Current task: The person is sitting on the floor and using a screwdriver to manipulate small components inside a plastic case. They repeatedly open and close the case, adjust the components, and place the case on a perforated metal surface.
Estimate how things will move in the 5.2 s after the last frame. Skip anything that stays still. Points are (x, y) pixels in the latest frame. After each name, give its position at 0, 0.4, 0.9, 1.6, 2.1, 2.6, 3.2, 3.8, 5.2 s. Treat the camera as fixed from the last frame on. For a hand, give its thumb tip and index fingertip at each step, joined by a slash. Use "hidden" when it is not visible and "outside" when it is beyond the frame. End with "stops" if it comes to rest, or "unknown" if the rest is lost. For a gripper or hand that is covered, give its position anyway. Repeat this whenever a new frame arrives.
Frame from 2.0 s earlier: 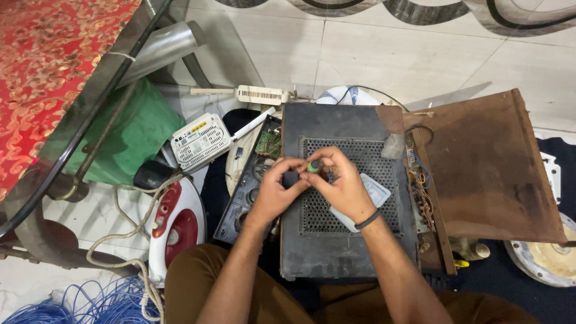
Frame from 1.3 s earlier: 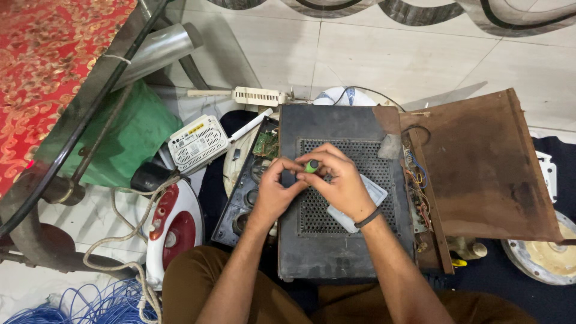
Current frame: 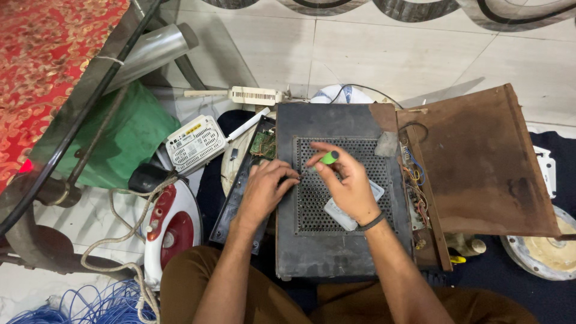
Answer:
green-handled screwdriver: (327, 159) (350, 158) (372, 181) (380, 186) (375, 193) (359, 195) (360, 193) (360, 188) (354, 191)
small clear plastic case: (352, 206) (352, 206) (352, 206) (352, 206) (357, 197) (351, 193) (361, 192) (355, 180) (349, 179)
left hand: (296, 183)/(295, 177) (310, 187)/(308, 179) (321, 206)/(325, 195) (327, 224)/(326, 217) (324, 214)/(328, 208) (320, 198)/(318, 194) (337, 224)/(347, 222) (343, 215)/(353, 208) (345, 212)/(349, 206)
right hand: (318, 166)/(313, 145) (348, 157)/(350, 134) (380, 176)/(381, 158) (399, 181)/(394, 174) (400, 191)/(394, 182) (379, 195)/(374, 187) (384, 191)/(377, 183) (379, 185)/(373, 180) (371, 185)/(365, 181)

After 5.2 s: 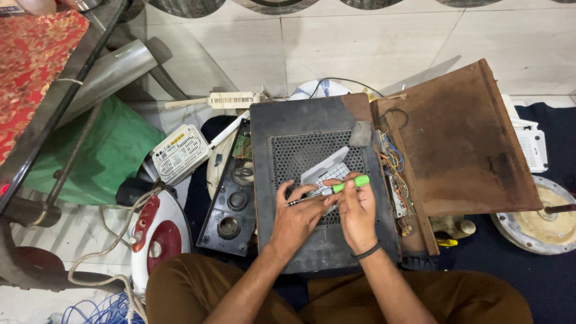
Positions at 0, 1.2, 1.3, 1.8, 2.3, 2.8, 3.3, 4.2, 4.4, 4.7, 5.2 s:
green-handled screwdriver: (335, 188) (370, 181) (366, 181) (355, 181) (324, 136) (285, 108) (281, 112) stops
small clear plastic case: (328, 176) (334, 190) (334, 190) (331, 193) (325, 194) stops
left hand: (327, 210)/(330, 203) (313, 204)/(316, 202) (314, 204)/(316, 204) (315, 205)/(314, 203) (271, 165)/(271, 159) (266, 137)/(268, 128) (269, 134)/(270, 127) stops
right hand: (351, 181)/(345, 177) (398, 181)/(391, 172) (392, 180)/(386, 172) (377, 180)/(374, 173) (330, 126)/(329, 125) (275, 111)/(278, 106) (271, 113)/(274, 108) (272, 116)/(274, 109) (270, 114)/(273, 108) (268, 113)/(273, 109) (267, 114)/(268, 110)

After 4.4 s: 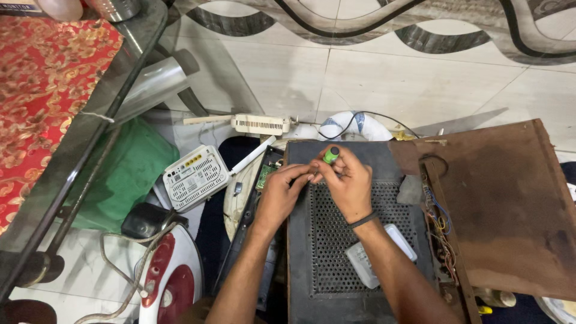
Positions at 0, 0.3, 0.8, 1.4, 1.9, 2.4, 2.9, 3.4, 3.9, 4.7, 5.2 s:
green-handled screwdriver: (329, 157) (329, 156) (328, 157) (319, 162) (319, 163) (318, 164) (318, 165) (316, 167) (314, 170) (317, 164) (317, 161)
left hand: (310, 176)/(311, 167) (309, 177)/(310, 166) (311, 177)/(311, 169) (312, 177)/(312, 167) (315, 176)/(315, 167) (314, 175)/(313, 167) (317, 175)/(311, 164) (316, 179)/(309, 174) (313, 177)/(312, 165) (319, 178)/(302, 174) (317, 175)/(305, 172)
right hand: (318, 160)/(321, 153) (316, 159)/(322, 155) (317, 162)/(316, 156) (329, 131)/(315, 155) (323, 132)/(322, 166) (320, 135)/(326, 168) (326, 136)/(317, 154) (304, 153)/(321, 175) (311, 149)/(307, 147) (315, 169)/(305, 143) (309, 172)/(323, 158)

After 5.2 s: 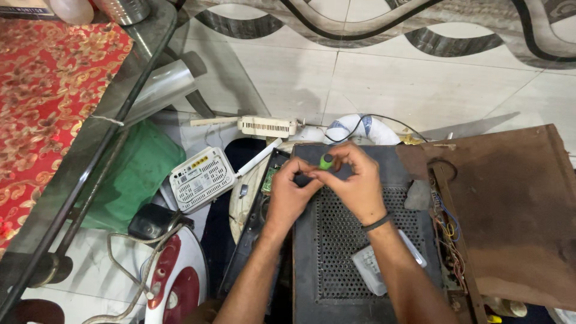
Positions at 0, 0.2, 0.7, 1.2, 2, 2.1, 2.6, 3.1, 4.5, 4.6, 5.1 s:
left hand: (325, 177)/(313, 174) (325, 180)/(319, 164) (323, 177)/(316, 170) (321, 174)/(319, 161) (322, 176)/(314, 169) (321, 175)/(311, 169) (326, 185)/(321, 167) (320, 179)/(310, 171) (325, 180)/(320, 163) (325, 180)/(325, 165) (324, 175)/(314, 168)
right hand: (317, 174)/(332, 160) (319, 169)/(336, 169) (321, 171)/(316, 163) (320, 164)/(320, 160) (324, 171)/(323, 158) (323, 173)/(318, 158) (322, 171)/(324, 163) (320, 182)/(317, 150) (329, 169)/(329, 132) (331, 167)/(329, 133) (330, 169)/(331, 152)

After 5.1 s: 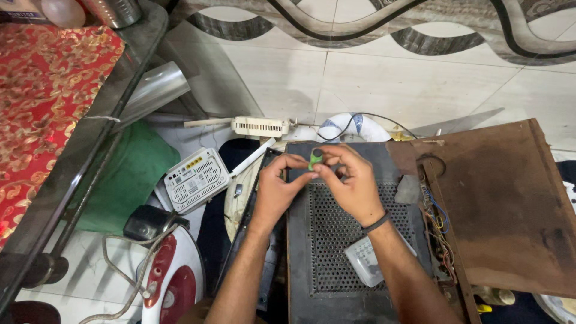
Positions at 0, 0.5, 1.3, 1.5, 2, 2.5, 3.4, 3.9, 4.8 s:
green-handled screwdriver: (314, 160) (326, 160) (350, 159) (371, 167) (426, 210) (433, 236) (430, 240) (428, 241) (435, 242)
small clear plastic case: (374, 257) (374, 257) (374, 257) (374, 257) (374, 257) (374, 257) (384, 243) (367, 246) (374, 253)
left hand: (314, 174)/(304, 167) (315, 176)/(308, 164) (316, 186)/(312, 179) (330, 196)/(324, 188) (365, 234)/(361, 224) (387, 254)/(382, 244) (385, 283)/(406, 265) (370, 271)/(384, 261) (351, 261)/(348, 237)
right hand: (319, 168)/(320, 151) (315, 166)/(315, 150) (340, 162)/(338, 148) (368, 169)/(367, 151) (439, 210)/(439, 202) (445, 236)/(440, 229) (450, 241)/(439, 233) (449, 243)/(438, 233) (457, 243)/(447, 232)

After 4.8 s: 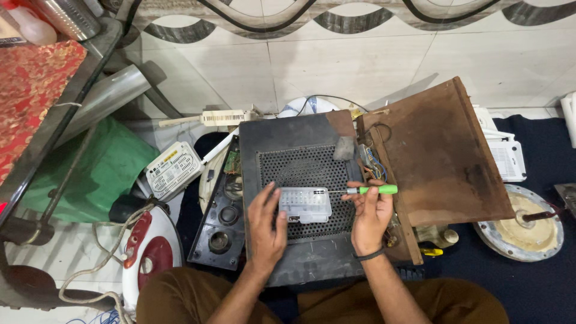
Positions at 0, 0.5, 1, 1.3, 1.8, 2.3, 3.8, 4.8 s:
green-handled screwdriver: (359, 191) (362, 187) (360, 188) (353, 176) (330, 125) (314, 121) (314, 124) (311, 132)
left hand: (282, 211)/(277, 191) (295, 218)/(292, 187) (298, 219)/(294, 192) (295, 201)/(294, 180) (291, 135)/(293, 124) (298, 137)/(301, 128) (302, 144)/(305, 135) (305, 150)/(308, 143)
right hand: (375, 189)/(370, 182) (370, 188)/(373, 180) (366, 189)/(367, 181) (359, 179)/(360, 170) (321, 131)/(322, 120) (304, 128)/(305, 123) (302, 128)/(303, 127) (303, 135)/(303, 133)

